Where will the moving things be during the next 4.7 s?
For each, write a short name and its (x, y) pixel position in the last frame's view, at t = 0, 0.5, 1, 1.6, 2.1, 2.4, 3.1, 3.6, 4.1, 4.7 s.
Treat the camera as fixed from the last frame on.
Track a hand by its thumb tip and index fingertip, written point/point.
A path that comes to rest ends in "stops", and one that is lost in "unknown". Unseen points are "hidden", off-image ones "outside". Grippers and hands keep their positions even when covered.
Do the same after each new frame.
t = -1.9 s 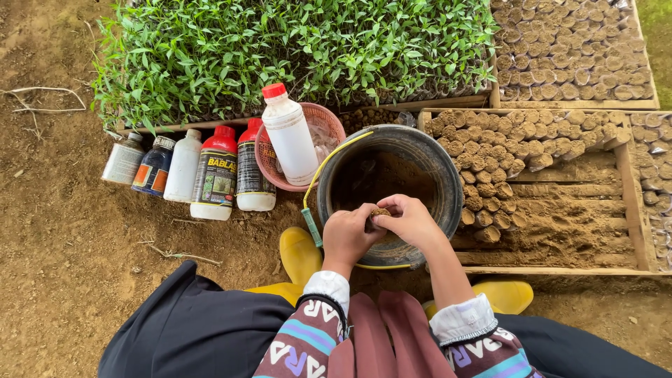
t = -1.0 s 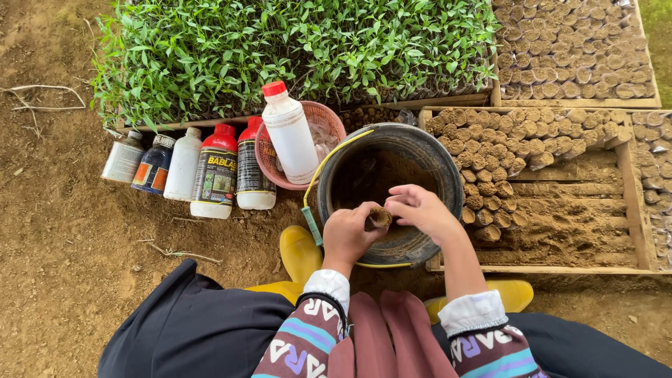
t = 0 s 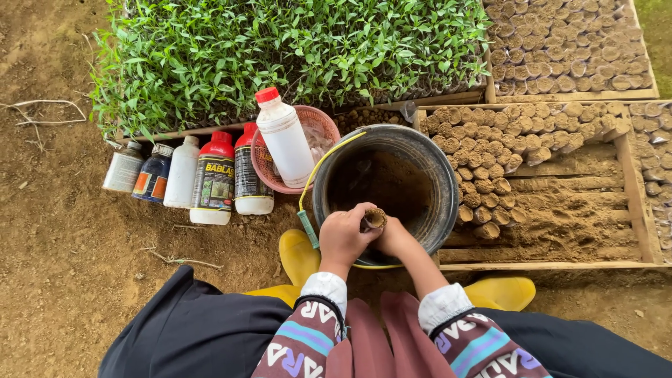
small soil-filled plastic seedling bag: (373, 219) (376, 218) (377, 217) (373, 217) (375, 217) (375, 217) (374, 214) (372, 213) (416, 195) (497, 215)
left hand: (382, 230)/(371, 210) (384, 230)/(372, 209) (383, 231)/(372, 208) (378, 227)/(370, 207) (382, 230)/(371, 207) (382, 230)/(371, 208) (384, 227)/(372, 206) (380, 221)/(370, 206) (385, 224)/(369, 200) (377, 217)/(369, 201)
right hand: (364, 238)/(366, 229) (393, 211)/(386, 201) (405, 202)/(393, 180) (377, 233)/(379, 225) (395, 212)/(388, 203) (387, 213)/(378, 203) (386, 221)/(382, 193) (373, 215)/(378, 198) (414, 200)/(423, 176) (494, 213)/(499, 216)

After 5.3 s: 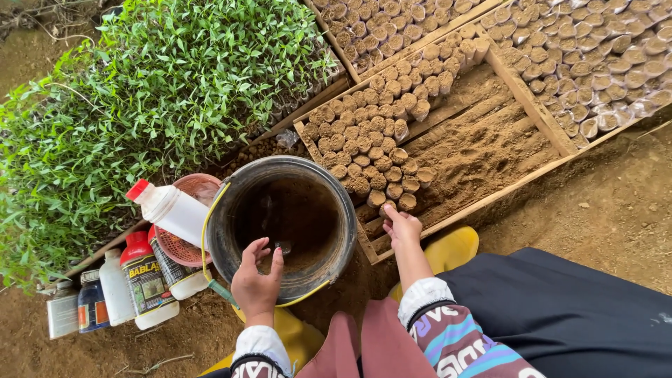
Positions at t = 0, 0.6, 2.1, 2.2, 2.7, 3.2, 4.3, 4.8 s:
small soil-filled plastic seedling bag: (388, 210) (392, 208) (367, 223) stops
small clear plastic seedling bag: (282, 248) (282, 248) (282, 248) (282, 246) (288, 231) (285, 235) (275, 247) (273, 248)
left hand: (277, 251)/(264, 241) (276, 251)/(264, 241) (237, 271)/(235, 244) (239, 270)/(239, 243) (261, 259)/(257, 246) (269, 251)/(262, 245) (263, 253)/(265, 247) (266, 256)/(265, 248)
right hand: (386, 206)/(400, 212) (392, 202)/(407, 212) (304, 264)/(284, 255) (300, 261)/(284, 246) (300, 238)/(291, 226) (301, 240)/(294, 231) (317, 223)/(312, 208) (308, 265)/(306, 259)

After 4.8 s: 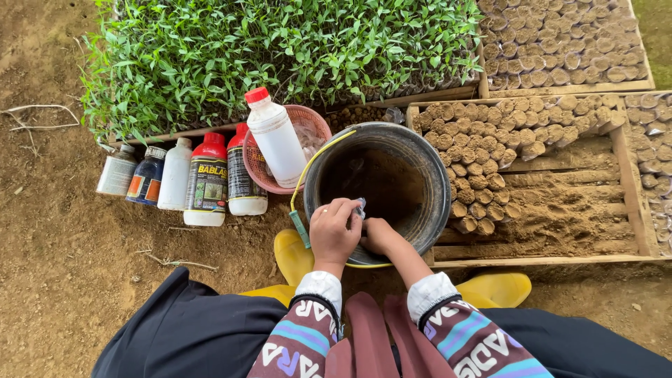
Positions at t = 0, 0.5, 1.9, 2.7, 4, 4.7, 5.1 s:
right hand: (360, 240)/(359, 233) (373, 211)/(369, 205) (380, 222)/(385, 204) (370, 238)/(366, 231) (385, 222)/(392, 205) (358, 240)/(364, 235) (369, 209)/(365, 198)

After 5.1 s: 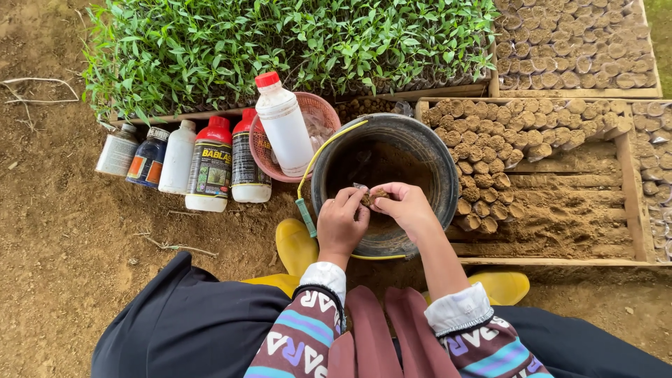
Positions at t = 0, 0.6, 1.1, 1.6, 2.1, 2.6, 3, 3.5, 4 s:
right hand: (375, 201)/(372, 189) (374, 202)/(369, 182) (389, 219)/(398, 201) (371, 231)/(366, 227) (370, 201)/(371, 199) stops

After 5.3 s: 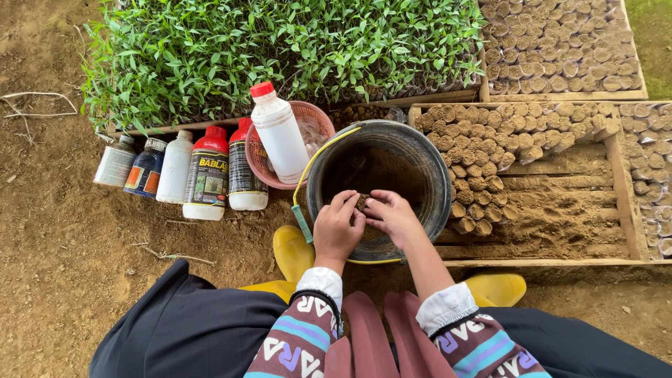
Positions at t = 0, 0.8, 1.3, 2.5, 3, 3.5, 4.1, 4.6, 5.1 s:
left hand: (354, 211)/(358, 194) (361, 218)/(364, 187) (367, 218)/(367, 195) stops
right hand: (367, 202)/(373, 192) (373, 203)/(371, 192) (372, 210)/(368, 192) (358, 234)/(367, 219) (366, 231)/(368, 224) (385, 205)/(380, 194) (393, 201)/(381, 188) (360, 234)/(361, 228) (361, 235)/(363, 233)

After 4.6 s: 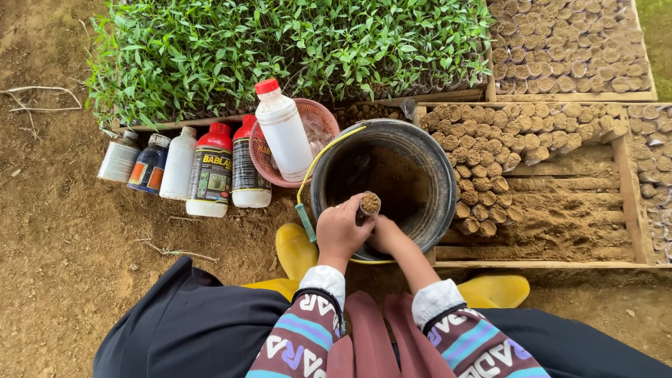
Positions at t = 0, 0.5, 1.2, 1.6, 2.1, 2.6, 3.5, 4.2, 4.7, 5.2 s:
right hand: (362, 233)/(364, 227) (364, 234)/(366, 232) (391, 201)/(379, 191) (389, 201)/(371, 186) (370, 200)/(377, 189) (369, 207)/(378, 189) (372, 209)/(378, 193) (367, 224)/(373, 214) (361, 235)/(365, 233) (390, 207)/(384, 196)

